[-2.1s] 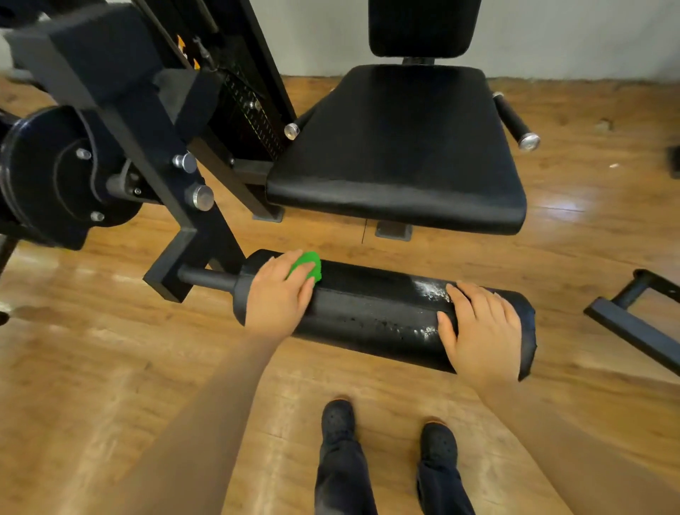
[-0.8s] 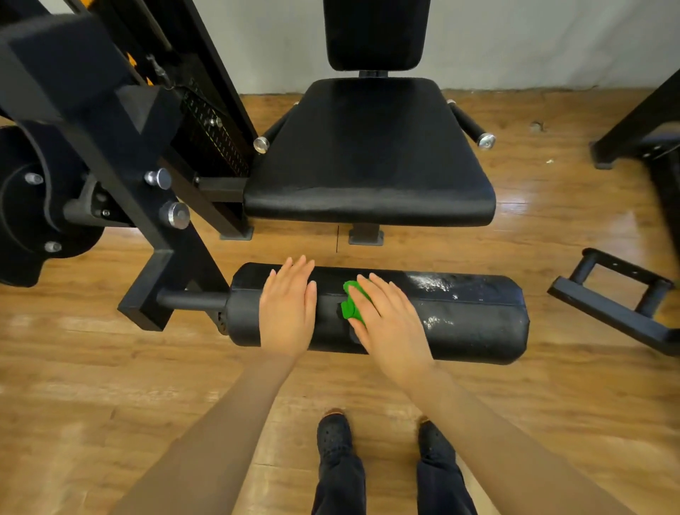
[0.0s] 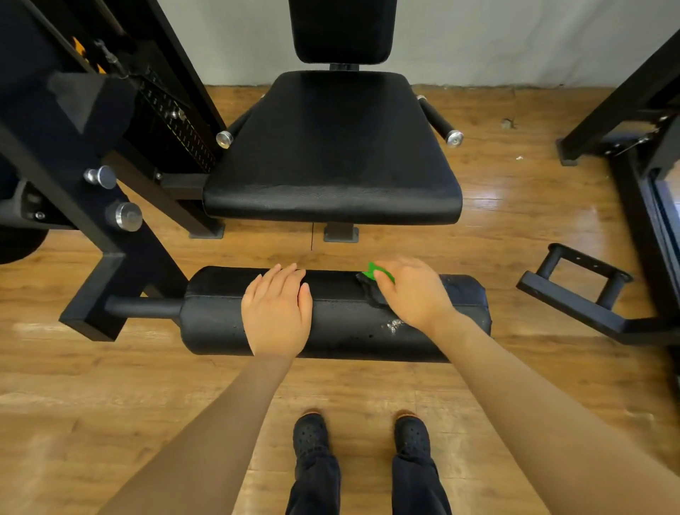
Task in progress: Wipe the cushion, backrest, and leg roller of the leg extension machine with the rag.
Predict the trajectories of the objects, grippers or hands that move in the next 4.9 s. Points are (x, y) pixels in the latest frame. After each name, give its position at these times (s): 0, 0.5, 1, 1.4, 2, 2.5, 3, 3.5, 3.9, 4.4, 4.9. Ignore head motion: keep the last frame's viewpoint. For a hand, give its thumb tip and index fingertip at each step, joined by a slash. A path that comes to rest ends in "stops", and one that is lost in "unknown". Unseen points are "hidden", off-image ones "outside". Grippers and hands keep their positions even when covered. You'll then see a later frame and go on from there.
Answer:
green rag: (378, 276) (381, 287) (437, 290) (380, 289) (417, 304) (397, 309) (365, 307) (428, 307) (378, 377) (340, 427) (341, 337)
left hand: (301, 281)/(297, 272) (301, 281)/(297, 273) (300, 282)/(296, 273) (300, 281)/(297, 273) (299, 282)/(297, 273) (300, 283)/(297, 273) (300, 283)/(298, 273) (302, 287)/(301, 274) (264, 359)/(271, 332) (258, 411)/(263, 386) (286, 335)/(288, 318)
right hand: (378, 271)/(373, 262) (371, 280)/(374, 262) (433, 293)/(439, 275) (371, 291)/(380, 274) (407, 313)/(418, 286) (391, 327)/(401, 293) (349, 317)/(366, 289) (420, 318)/(428, 289) (372, 392)/(377, 354) (332, 441)/(334, 414) (338, 342)/(343, 325)

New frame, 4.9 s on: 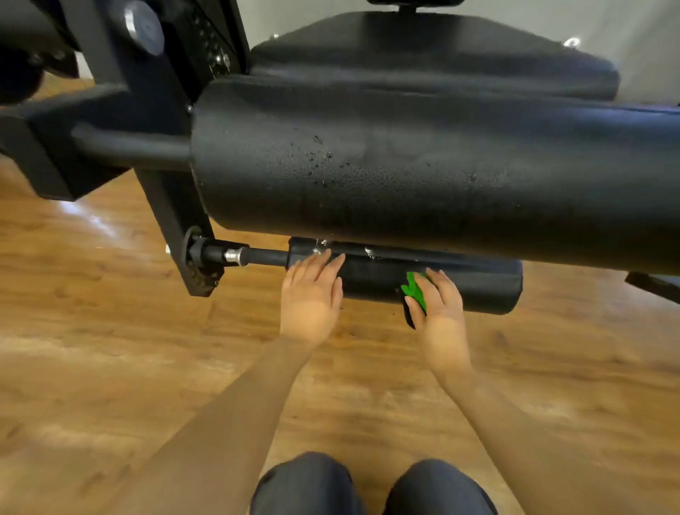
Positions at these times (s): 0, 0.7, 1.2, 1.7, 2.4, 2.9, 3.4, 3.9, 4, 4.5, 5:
green rag: (414, 293) (406, 253) (452, 256) (415, 253) (418, 246) (464, 244) (429, 245) (474, 249) (443, 251) (414, 267) (414, 262)
left hand: (336, 276)/(338, 258) (373, 263)/(364, 230) (372, 264)/(360, 232) (372, 263)/(361, 232) (372, 273)/(357, 244) (372, 272)/(360, 244) (372, 272)/(361, 243) (372, 272)/(361, 243) (372, 272)/(361, 243) (375, 271)/(366, 245) (414, 278)/(417, 249)
right hand: (411, 299)/(417, 276) (401, 264)/(407, 243) (449, 261)/(455, 242) (412, 255)/(416, 233) (416, 245)/(420, 225) (465, 246)/(462, 238) (429, 248)/(428, 235) (474, 252)/(475, 241) (443, 256)/(446, 239) (449, 261)/(451, 244) (447, 269)/(449, 250)

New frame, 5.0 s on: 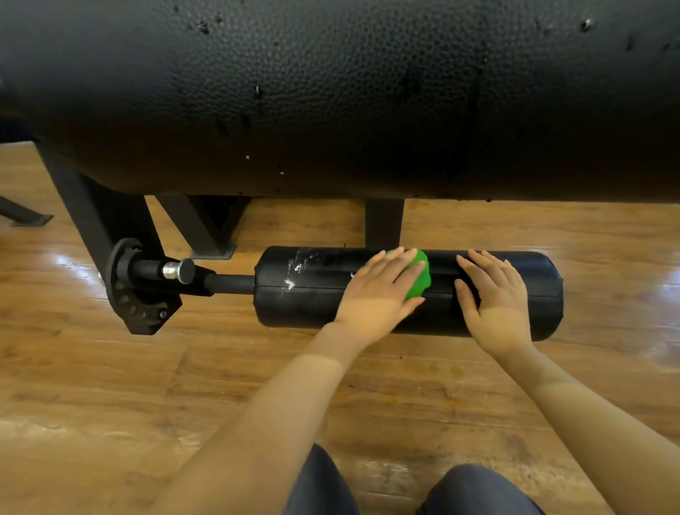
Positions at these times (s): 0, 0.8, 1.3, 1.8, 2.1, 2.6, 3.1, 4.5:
green rag: (415, 274) (365, 272) (304, 265) (405, 253) (335, 251) (341, 265) (287, 272) hidden
left hand: (417, 295)/(418, 258) (372, 297)/(370, 272) (312, 278)/(308, 258) (409, 264)/(411, 249) (337, 257)/(338, 242) (352, 284)/(348, 264) (295, 294)/(290, 263) unknown

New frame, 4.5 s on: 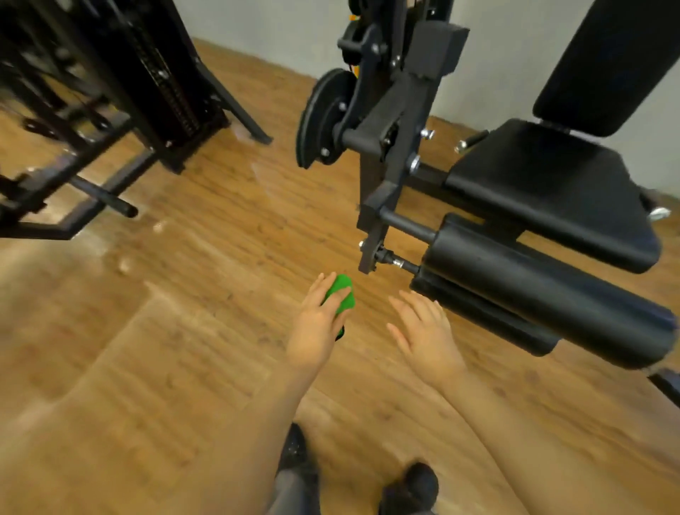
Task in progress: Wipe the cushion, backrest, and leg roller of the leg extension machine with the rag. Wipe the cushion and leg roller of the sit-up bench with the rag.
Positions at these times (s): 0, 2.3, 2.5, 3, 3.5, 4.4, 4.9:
green rag: (340, 296) outside outside outside outside outside outside
left hand: (343, 310)/(344, 288) outside outside outside outside outside outside
right hand: (389, 323)/(391, 297) outside outside outside outside outside outside

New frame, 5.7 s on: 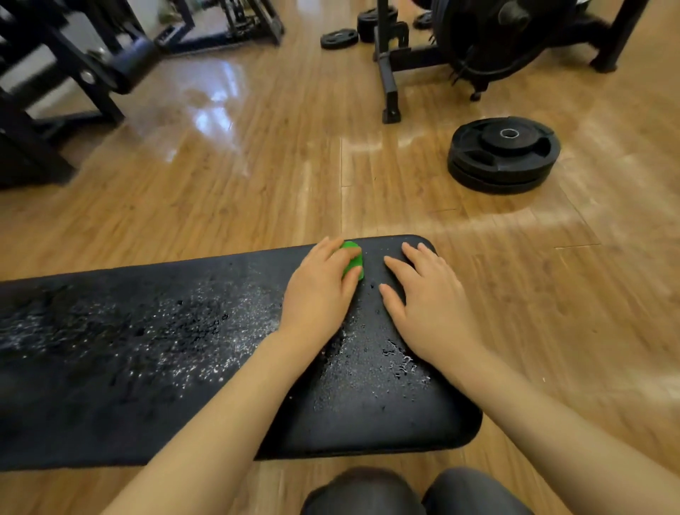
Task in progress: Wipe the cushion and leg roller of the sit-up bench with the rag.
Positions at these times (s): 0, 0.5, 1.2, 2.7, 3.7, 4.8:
green rag: (352, 260) (355, 253) (364, 249) (376, 251) (381, 257) (410, 257)
left hand: (355, 267)/(354, 250) (359, 255)/(359, 237) (372, 253)/(372, 230) (291, 266)/(288, 246) stops
right hand: (383, 285)/(390, 256) (383, 283)/(389, 254) (383, 286)/(391, 259) (361, 267)/(375, 246) (372, 258)/(373, 248) (401, 260)/(399, 247)

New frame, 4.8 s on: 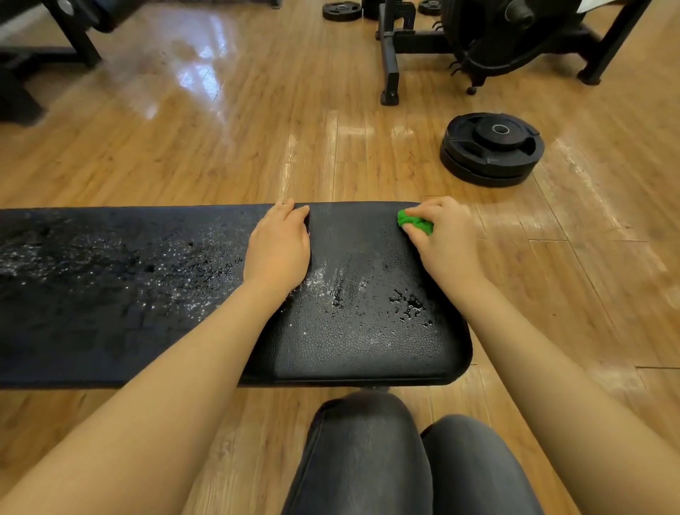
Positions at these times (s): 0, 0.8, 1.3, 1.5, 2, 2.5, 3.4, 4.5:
green rag: (414, 222) (424, 260) (421, 260) (421, 258) (437, 295) (436, 282) (413, 296) (404, 316)
left hand: (298, 222)/(300, 205) (316, 224)/(302, 203) (316, 224)/(301, 203) (318, 225)/(303, 205) (285, 283)/(274, 258) stops
right hand: (406, 224)/(404, 212) (416, 259)/(414, 246) (416, 257)/(415, 243) (417, 255)/(416, 243) (428, 293)/(426, 279) (429, 282)/(428, 271) (405, 294)/(405, 282) (388, 317)/(388, 298)

